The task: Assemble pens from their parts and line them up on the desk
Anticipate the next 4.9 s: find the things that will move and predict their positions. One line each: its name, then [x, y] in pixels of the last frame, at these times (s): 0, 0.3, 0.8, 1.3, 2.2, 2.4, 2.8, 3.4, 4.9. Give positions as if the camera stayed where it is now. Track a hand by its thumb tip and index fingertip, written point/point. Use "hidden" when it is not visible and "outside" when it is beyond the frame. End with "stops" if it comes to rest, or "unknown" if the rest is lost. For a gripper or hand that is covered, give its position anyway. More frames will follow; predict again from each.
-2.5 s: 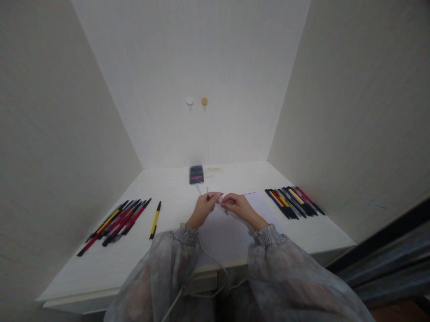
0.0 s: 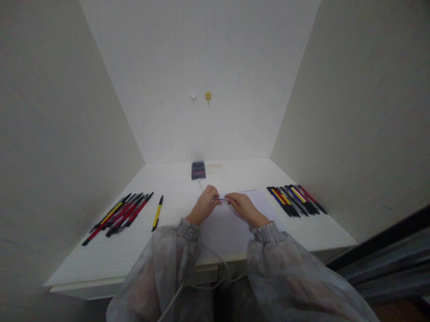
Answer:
left hand: [222, 202]/[220, 198] [220, 201]/[219, 199] [216, 198]/[218, 194] [215, 199]/[217, 198] [213, 198]/[212, 196] [213, 198]/[212, 196] [213, 197]/[212, 195] [213, 198]/[213, 196] [217, 208]/[219, 203]

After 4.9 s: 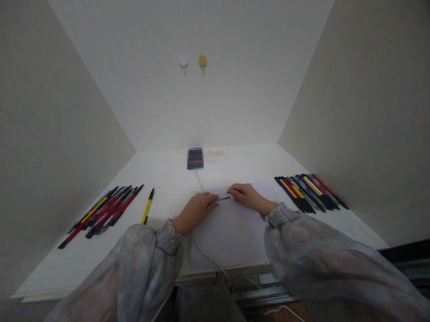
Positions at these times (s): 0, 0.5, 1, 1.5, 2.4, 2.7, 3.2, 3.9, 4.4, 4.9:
white pen barrel: [228, 197] [215, 187] [212, 183] [210, 182] [214, 177] [215, 177] [224, 166] [235, 169] [233, 172] [236, 169]
left hand: [218, 204]/[220, 197] [206, 198]/[210, 189] [207, 188]/[209, 184] [205, 183]/[206, 184] [201, 182]/[200, 178] [202, 182]/[202, 180] [207, 188]/[205, 189] [207, 201]/[211, 195] [209, 198]/[211, 197] [209, 197]/[210, 197]
right hand: [229, 192]/[228, 196] [215, 183]/[214, 188] [213, 179]/[213, 184] [212, 183]/[212, 183] [217, 174]/[218, 178] [219, 174]/[219, 178] [224, 163]/[222, 167] [241, 152]/[238, 164] [237, 156]/[236, 164] [241, 154]/[238, 163]

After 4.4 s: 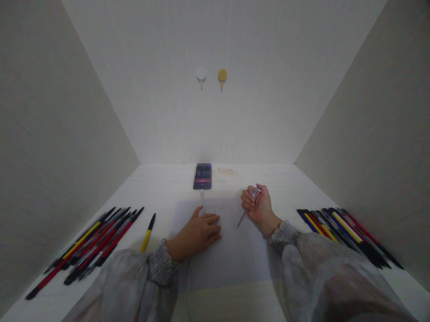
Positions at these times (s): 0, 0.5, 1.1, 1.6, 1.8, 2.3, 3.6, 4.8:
white pen barrel: [250, 205] [254, 201] [250, 203] [246, 198] [243, 204] [245, 204] [252, 205] [301, 220]
right hand: [255, 185]/[254, 195] [260, 182]/[257, 194] [262, 181]/[262, 194] [238, 194]/[239, 196] [232, 202]/[231, 202] [232, 202]/[232, 206] [255, 199]/[249, 195] [308, 230]/[313, 234]

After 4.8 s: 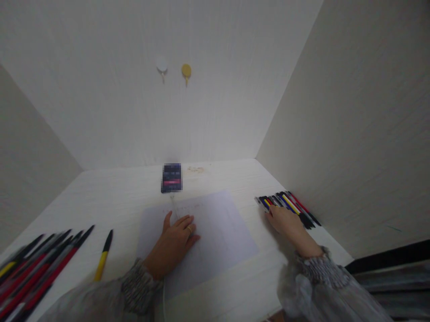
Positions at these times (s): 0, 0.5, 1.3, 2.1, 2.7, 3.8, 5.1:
white pen barrel: [263, 206] [263, 206] [284, 198] [278, 200] [264, 207] stops
yellow pen barrel: [101, 266] [101, 266] [101, 266] [101, 266] [101, 266] [101, 266] [194, 215]
black pen grip section: [108, 241] [108, 241] [108, 241] [108, 241] [108, 241] [108, 241] [165, 205]
left hand: [197, 234]/[197, 230] [197, 235]/[197, 230] [197, 234]/[197, 230] [198, 236]/[197, 230] [198, 236]/[197, 230] [200, 239]/[200, 233] [169, 203]/[170, 207]
right hand: [268, 213]/[272, 215] [267, 213]/[271, 217] [281, 196]/[281, 198] [282, 189]/[270, 200] [271, 210]/[270, 212] [213, 209]/[216, 211] [195, 216]/[195, 200]

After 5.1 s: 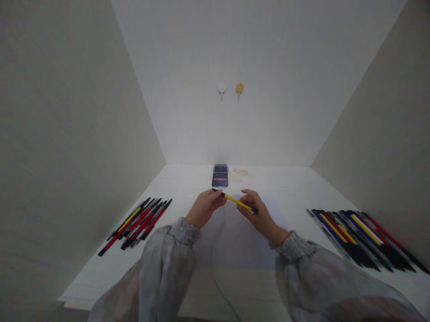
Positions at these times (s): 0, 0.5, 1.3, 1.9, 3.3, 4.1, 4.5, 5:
yellow pen barrel: [241, 204] [254, 196] [253, 198] [256, 197] [254, 200] [256, 200] [264, 199] [260, 197]
black pen grip section: [218, 192] [237, 208] [235, 207] [236, 205] [232, 204] [229, 202] [219, 198] [217, 198]
left hand: [222, 191]/[222, 194] [237, 213]/[236, 214] [233, 207]/[232, 213] [233, 207]/[231, 208] [226, 199]/[227, 212] [224, 197]/[225, 209] [216, 194]/[215, 200] [214, 194]/[211, 200]
right hand: [241, 207]/[242, 194] [253, 190]/[252, 196] [246, 196]/[248, 201] [245, 198]/[248, 201] [245, 205]/[249, 202] [247, 205]/[250, 201] [254, 198]/[257, 197] [250, 199]/[253, 194]

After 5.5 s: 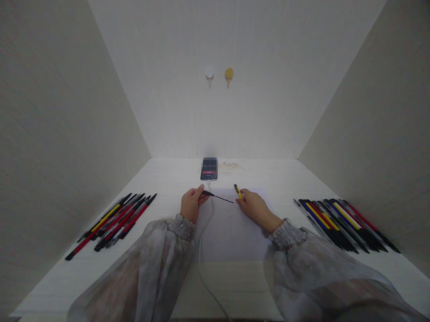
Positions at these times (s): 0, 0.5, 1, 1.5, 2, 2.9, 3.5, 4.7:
yellow pen barrel: [239, 192] [242, 186] [246, 193] [247, 196] stops
black pen grip section: [208, 193] [207, 194] [206, 194] [206, 195] [207, 196] [213, 198] [207, 205] hidden
thin dark ink refill: [222, 199] [221, 203] [221, 203] [221, 204] [220, 207] [225, 212] [227, 208] [235, 216]
left hand: [204, 186]/[203, 192] [204, 186]/[205, 192] [203, 185]/[203, 192] [203, 186]/[204, 193] [204, 186]/[204, 193] [211, 187]/[210, 193] [214, 190]/[214, 191] [228, 214]/[219, 215]
right hand: [238, 200]/[239, 193] [240, 191]/[241, 193] [244, 196]/[241, 193] unknown

